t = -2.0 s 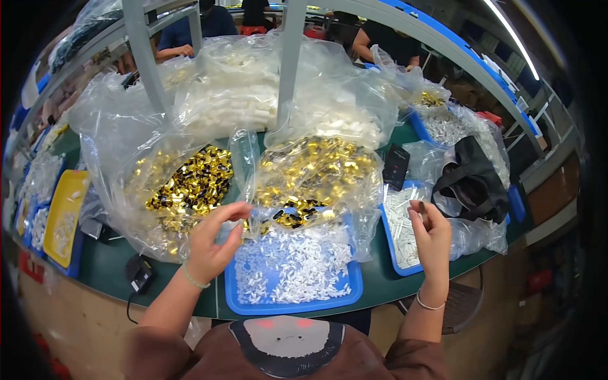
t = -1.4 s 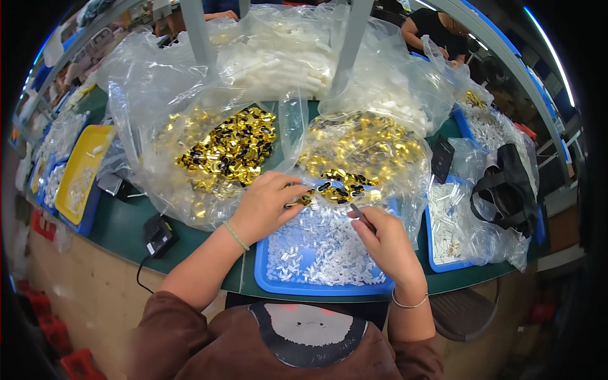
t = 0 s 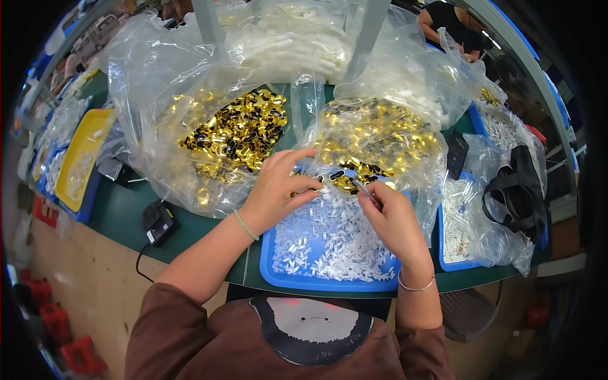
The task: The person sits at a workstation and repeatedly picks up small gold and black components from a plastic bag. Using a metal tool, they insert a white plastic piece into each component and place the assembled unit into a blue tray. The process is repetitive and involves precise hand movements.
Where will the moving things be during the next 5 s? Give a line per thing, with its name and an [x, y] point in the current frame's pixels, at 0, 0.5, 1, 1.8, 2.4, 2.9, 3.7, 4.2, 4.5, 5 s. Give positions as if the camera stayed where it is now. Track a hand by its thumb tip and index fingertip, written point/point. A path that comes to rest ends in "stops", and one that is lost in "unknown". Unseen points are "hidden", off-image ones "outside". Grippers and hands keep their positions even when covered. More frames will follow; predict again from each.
metal tweezers: [365, 191] [372, 189] [460, 123] [445, 74] [420, 54] [440, 95] [459, 156] [413, 216] hidden hidden
smaller clear bag of gold and black components: [376, 147] [376, 147] [390, 149] [375, 136] [366, 135] [368, 156] [349, 150] stops
left hand: [313, 196]/[315, 186] [316, 215]/[329, 205] [363, 149]/[376, 124] [347, 82]/[355, 76] [336, 93]/[341, 78] [347, 130]/[362, 102] [286, 216]/[300, 208] [284, 227]/[304, 213] [312, 237]/[329, 216] [317, 222]/[326, 209]
right hand: [364, 198]/[369, 199] [368, 196]/[371, 190] [442, 128]/[446, 135] [426, 75]/[423, 79] [408, 55]/[403, 56] [413, 142]/[422, 139] [447, 154]/[449, 148] [410, 225]/[413, 217] [396, 227]/[397, 216] [416, 179]/[417, 176]

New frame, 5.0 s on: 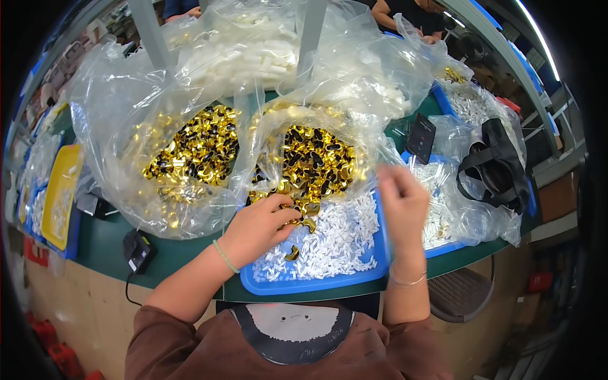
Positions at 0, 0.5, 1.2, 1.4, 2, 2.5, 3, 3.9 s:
metal tweezers: hidden hidden hidden [330, 212] [330, 217] [324, 227] [342, 211] [331, 209]
small curved gold and black component: hidden hidden hidden [295, 211] [296, 201] [301, 199] [300, 207] [294, 201]
left hand: [289, 228]/[296, 214] [295, 224]/[299, 210] [286, 229]/[295, 214] [284, 226]/[294, 212] [283, 197]/[292, 195] [288, 199]/[297, 195] [296, 210]/[303, 204] [288, 196]/[300, 194]
right hand: [383, 173]/[385, 169] [408, 135]/[429, 145] [418, 139]/[419, 134] [332, 211]/[329, 204] [325, 225]/[325, 213] [326, 236]/[328, 226] [329, 220]/[327, 210] [307, 213]/[313, 194]

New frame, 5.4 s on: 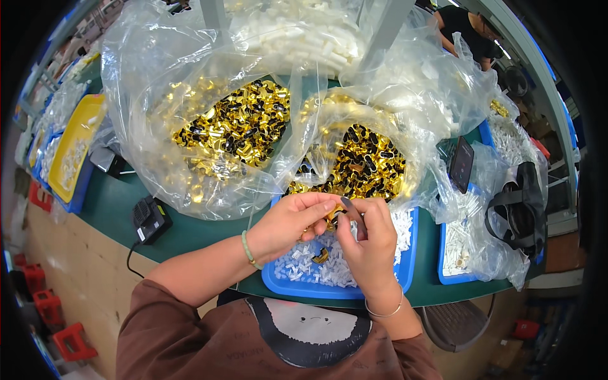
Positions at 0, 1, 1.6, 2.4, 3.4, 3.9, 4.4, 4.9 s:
metal tweezers: [354, 215] [351, 225] [350, 233] [348, 238] [357, 230] [351, 230] [349, 231] [367, 225]
small curved gold and black component: [337, 209] [336, 218] [333, 224] [335, 230] [336, 220] [334, 220] [332, 219] [342, 213]
left hand: [331, 203]/[344, 205] [331, 227]/[342, 225] [329, 232]/[340, 229] [331, 233]/[332, 245] [333, 225]/[348, 224] [332, 218]/[350, 216] [335, 220]/[346, 217] [336, 224]/[347, 203]
right hand: [344, 220]/[349, 202] [340, 231]/[342, 212] [341, 236]/[340, 216] [339, 241]/[339, 222] [341, 234]/[345, 216] [339, 235]/[343, 219] [338, 235]/[341, 219] [353, 224]/[353, 206]

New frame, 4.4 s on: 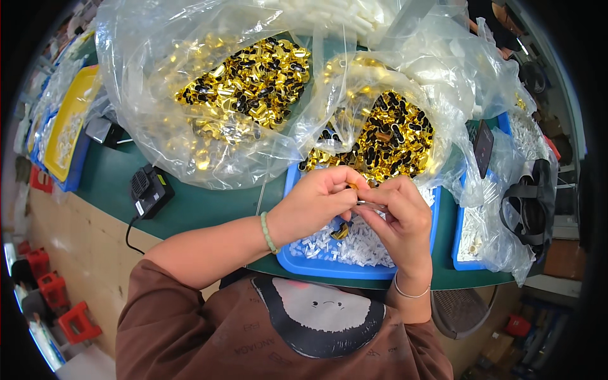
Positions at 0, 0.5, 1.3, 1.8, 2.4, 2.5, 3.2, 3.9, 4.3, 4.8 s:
metal tweezers: [374, 206] [394, 202] [421, 200] [437, 200] [350, 217] [349, 216] [339, 223] [409, 204] [400, 211] [379, 224]
small curved gold and black component: [355, 192] [367, 186] [368, 186] [359, 178] [355, 165] [355, 164] [357, 158] [367, 187] [366, 188] [366, 192]
left hand: [359, 193]/[370, 191] [361, 198]/[374, 175] [359, 196]/[371, 177] [356, 189]/[363, 172] [356, 173]/[363, 158] [356, 173]/[363, 159] [351, 160]/[362, 151] [364, 189]/[371, 181] [363, 192]/[366, 183] [366, 196]/[367, 185]
right hand: [361, 210]/[366, 193] [378, 199]/[381, 180] [398, 201]/[400, 196] [437, 196]/[434, 189] [357, 229]/[355, 216] [355, 226]/[355, 213] [348, 230]/[347, 220] [382, 198]/[384, 187] [379, 197]/[386, 188] [378, 203]/[385, 191]

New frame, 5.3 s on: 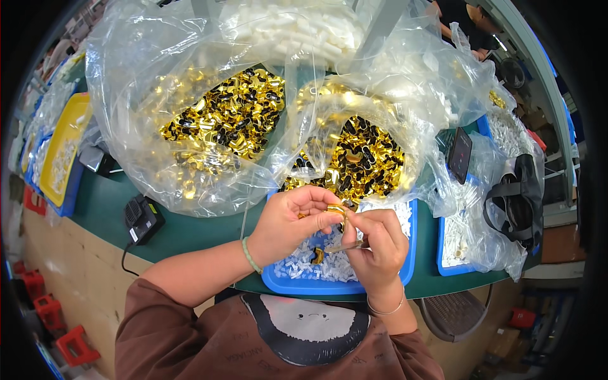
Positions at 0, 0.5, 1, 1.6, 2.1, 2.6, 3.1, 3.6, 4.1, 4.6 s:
metal tweezers: [348, 247] [337, 236] [350, 239] [332, 248] [318, 255] [315, 246] [354, 232] [381, 214] [384, 200] [382, 200]
small curved gold and black component: [337, 211] [334, 205] [334, 211] [290, 130] hidden hidden hidden hidden hidden hidden
small curved gold and black component: hidden hidden hidden hidden [322, 202] [324, 189] [331, 202] [335, 204] [342, 208] [339, 207]
left hand: [335, 217]/[337, 203] [335, 209]/[332, 202] [333, 198]/[336, 207] [253, 125]/[294, 128] [319, 204]/[338, 189] [319, 187]/[331, 173] [324, 202]/[338, 188] [326, 203]/[337, 190] [332, 208]/[343, 194] [331, 207]/[341, 193]
right hand: [345, 224]/[353, 216] [328, 227]/[345, 201] [335, 226]/[339, 199] [367, 211]/[368, 195] [319, 268]/[321, 247] [325, 254]/[321, 242] [345, 237]/[352, 224] [352, 211]/[351, 204] stops

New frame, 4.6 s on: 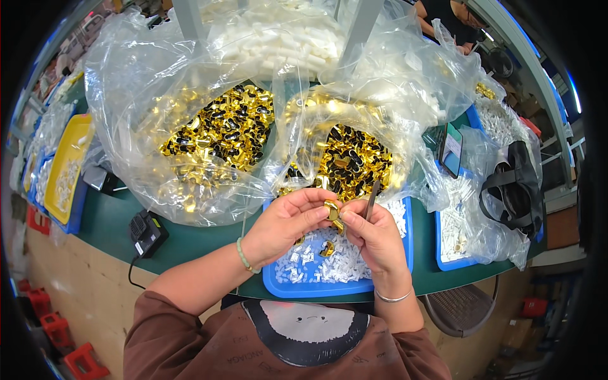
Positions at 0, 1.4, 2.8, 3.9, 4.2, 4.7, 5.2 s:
metal tweezers: [372, 200] [367, 210] [376, 214] [383, 217] [346, 247] [363, 231] [362, 243]
small curved gold and black component: [332, 211] [331, 210] [333, 211] [331, 205] [319, 194] [325, 198] [326, 204]
left hand: [323, 211]/[333, 197] [324, 219]/[334, 198] [328, 217]/[337, 199] [325, 214]/[335, 192] [314, 197]/[328, 183] [321, 206]/[329, 187] [321, 212]/[329, 190]
right hand: [347, 214]/[344, 211] [339, 220]/[335, 218] [341, 219]/[339, 217] [343, 220]/[341, 218] [340, 246]/[337, 236] [341, 219]/[338, 203] [342, 217]/[339, 205]

